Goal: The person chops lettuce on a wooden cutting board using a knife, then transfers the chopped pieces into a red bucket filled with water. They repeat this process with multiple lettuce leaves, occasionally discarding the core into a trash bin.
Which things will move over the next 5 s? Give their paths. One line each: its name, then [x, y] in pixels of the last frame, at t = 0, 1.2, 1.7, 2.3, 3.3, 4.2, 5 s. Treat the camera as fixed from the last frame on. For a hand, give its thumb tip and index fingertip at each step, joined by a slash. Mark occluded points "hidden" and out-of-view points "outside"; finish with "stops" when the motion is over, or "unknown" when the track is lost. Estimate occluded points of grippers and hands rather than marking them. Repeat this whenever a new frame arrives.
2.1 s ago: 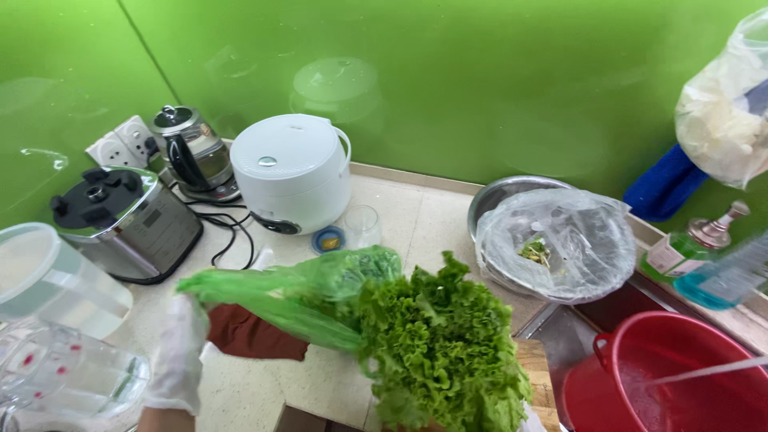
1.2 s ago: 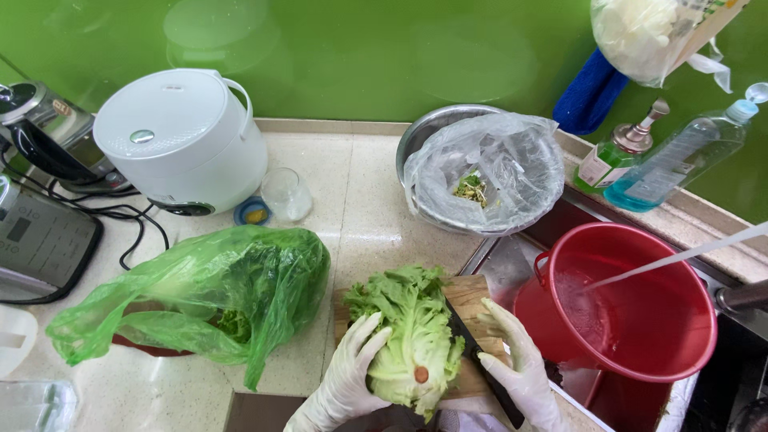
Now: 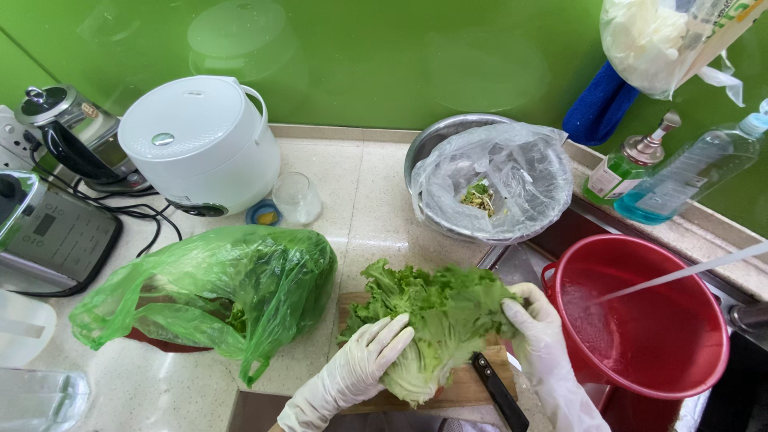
head of green lettuce: [420, 330] [413, 314] [385, 319] [418, 309] [379, 356] [408, 346] [406, 342]
black-handled kitchen knife: [486, 372] [486, 372] [486, 372] [486, 372] [486, 372] [486, 372] [522, 303]
large outer lettuce leaf: [478, 306] [534, 313] [499, 156] [481, 167] stops
left hand: [389, 373]/[410, 329] [416, 368]/[411, 306] [366, 346]/[339, 284] [393, 312]/[369, 263] [359, 390]/[365, 298] [415, 362]/[415, 294] [441, 380]/[433, 305]
right hand: [504, 301]/[503, 295] [504, 353]/[524, 334] [483, 248]/[530, 178] [435, 329]/[433, 280] [418, 349]/[404, 334] [475, 299]/[490, 238] [482, 387]/[483, 338]

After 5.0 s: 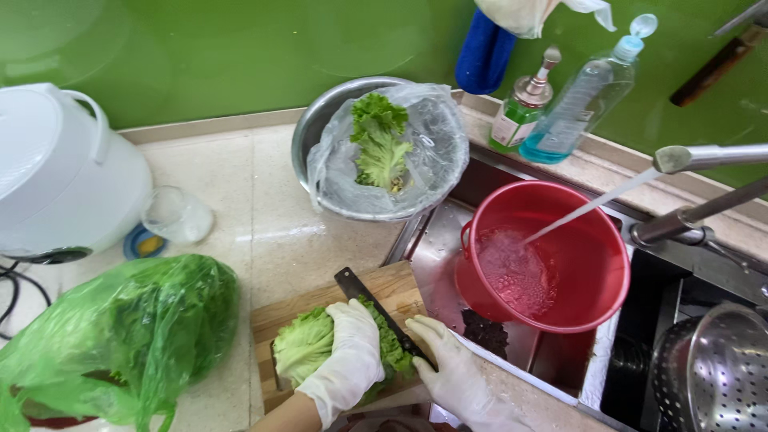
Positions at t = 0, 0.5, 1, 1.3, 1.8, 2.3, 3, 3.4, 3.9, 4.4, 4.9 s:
head of green lettuce: [334, 346] [333, 343] [335, 344] [332, 346] [328, 348] [327, 352] [323, 352] [330, 357] [326, 359] stops
black-handled kitchen knife: [390, 324] [412, 334] [425, 347] [395, 297] [408, 336] [408, 362] [409, 351] [403, 364] [391, 344] [409, 365] [405, 352]
left hand: [377, 373]/[356, 299] [370, 340]/[359, 319] [382, 343]/[357, 310] [387, 362]/[356, 313] [388, 342]/[359, 313] [392, 365]/[356, 311] [386, 361]/[354, 319] [395, 380]/[350, 307] [380, 376]/[349, 317] [381, 376]/[349, 330] [383, 374]/[352, 331]
right hand: [413, 373]/[406, 325] [448, 390]/[441, 333] [437, 410]/[450, 381] [404, 355]/[403, 330] [438, 382]/[440, 355] [449, 398]/[442, 403] [439, 407]/[435, 389] [440, 410]/[442, 397] [415, 408]/[420, 393] [434, 429]/[438, 396] [419, 403]/[426, 389]

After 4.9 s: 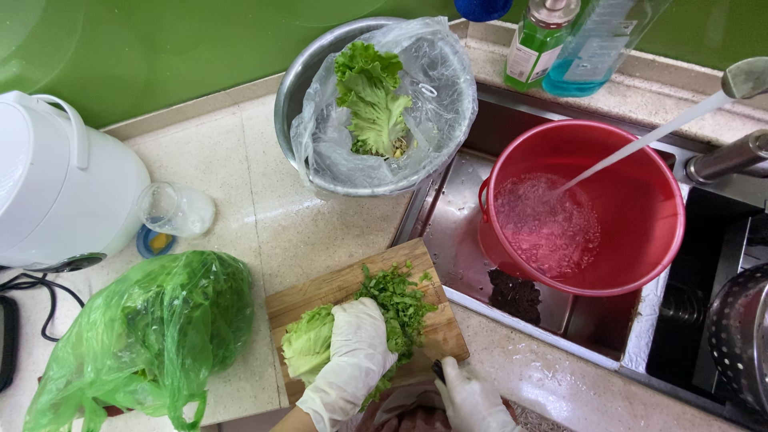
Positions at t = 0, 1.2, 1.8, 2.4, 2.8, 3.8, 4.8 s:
black-handled kitchen knife: [414, 340] [424, 357] [410, 343] [405, 339] [414, 353] [412, 355] [403, 337]
left hand: [397, 356]/[361, 314] [396, 354]/[355, 309] [389, 363]/[347, 306] [385, 361]/[349, 302] [387, 359]/[345, 310] [383, 354]/[341, 312] [381, 351]/[339, 310]
right hand: [438, 380]/[445, 366] [453, 403]/[456, 377] [446, 399]/[450, 384] [432, 386]/[439, 372] [451, 407]/[452, 374] [443, 400]/[448, 372] [433, 389]/[442, 369]

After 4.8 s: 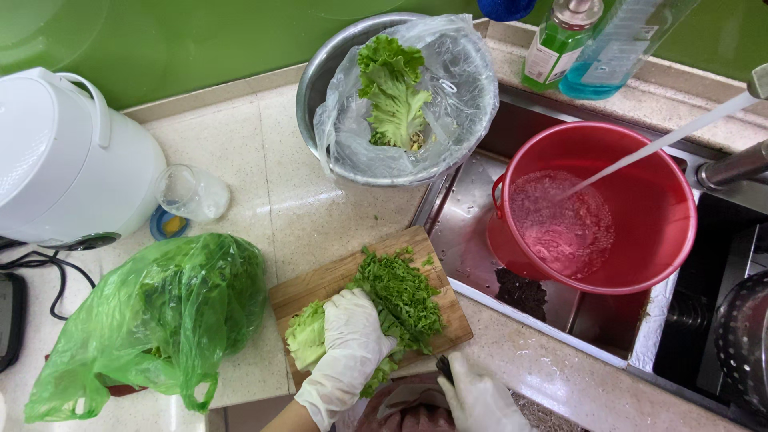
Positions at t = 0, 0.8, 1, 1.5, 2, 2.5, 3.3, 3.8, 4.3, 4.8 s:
head of green lettuce: [336, 338] [337, 343] [337, 340] [337, 341] [337, 343] [337, 343] [336, 339] [341, 343] [328, 345] [323, 348]
black-handled kitchen knife: [415, 332] [403, 329] [409, 339] [413, 335] [402, 335] [396, 324] [405, 338] [400, 332] [386, 317] [387, 318]
left hand: [394, 344]/[354, 303] [385, 356]/[349, 305] [386, 355]/[352, 303] [386, 351]/[347, 306] [385, 349]/[348, 307] [386, 348]/[348, 307] [386, 347]/[348, 305] [384, 345]/[346, 304] [361, 344]/[327, 305] [372, 350]/[316, 276]
right hand: [444, 384]/[453, 364] [430, 381]/[438, 365] [437, 389]/[444, 367] [444, 384]/[452, 362] [431, 383]/[441, 365] [428, 370]/[439, 359] [431, 384]/[440, 366] [423, 368]/[432, 356] [416, 356]/[425, 345] [417, 355]/[426, 341]

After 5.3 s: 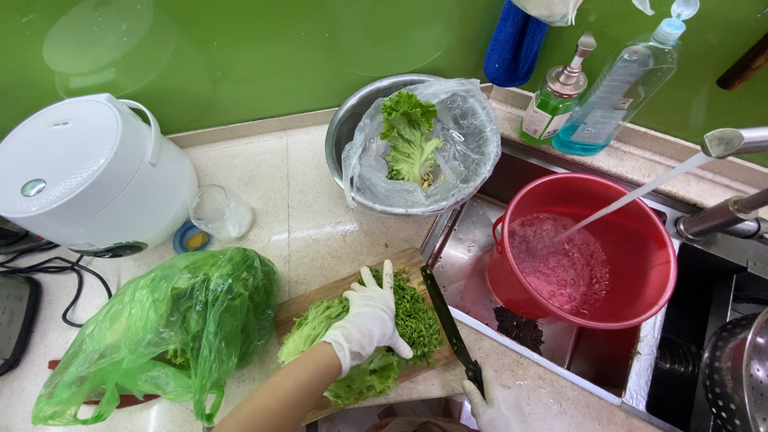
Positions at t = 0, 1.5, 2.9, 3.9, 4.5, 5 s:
black-handled kitchen knife: [451, 328] [656, 304] [384, 309] [393, 348] [392, 340] [387, 335]
pile of chopped lettuce: [413, 314] [582, 267] [558, 274] stops
left hand: [409, 358]/[381, 259] [568, 279]/[559, 201] [343, 350]/[323, 303] [368, 370]/[340, 314] [365, 367]/[345, 306] [353, 365]/[331, 317]
right hand: [465, 384]/[473, 366] [648, 324]/[666, 326] [392, 369]/[400, 337] [436, 409]/[422, 354] [424, 392]/[418, 345] [420, 389]/[416, 344]

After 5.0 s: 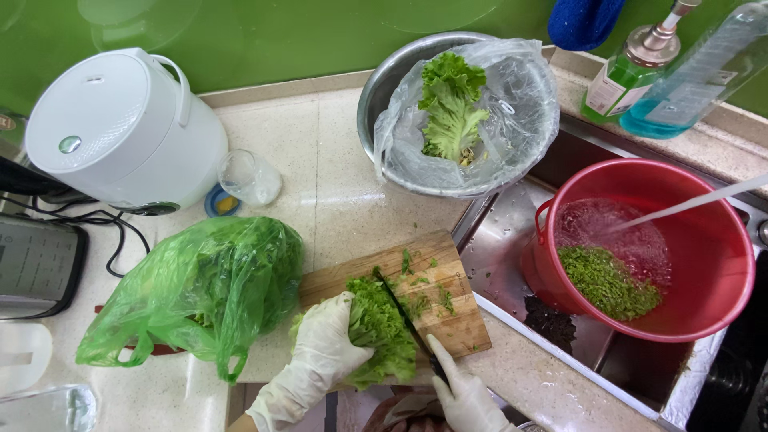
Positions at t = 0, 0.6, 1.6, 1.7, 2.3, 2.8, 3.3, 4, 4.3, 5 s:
black-handled kitchen knife: [408, 322] [420, 347] [409, 322] [415, 330] [402, 320] [405, 325] [404, 322] [409, 324] [408, 340] [404, 327]
left hand: [370, 351]/[352, 299] [387, 353]/[360, 289] [387, 348]/[360, 292] [387, 351]/[359, 287] [386, 348]/[361, 297] [389, 352]/[360, 290] [390, 348]/[360, 297] [390, 351]/[357, 297] [393, 362]/[354, 288] [382, 355]/[358, 299]
right hand: [437, 380]/[437, 335] [453, 407]/[448, 357] [433, 378]/[428, 334] [442, 386]/[437, 339] [427, 383]/[425, 337] [439, 387]/[436, 343] [428, 384]/[427, 340] [440, 391]/[438, 344] [445, 414]/[441, 365] [425, 387]/[423, 346]

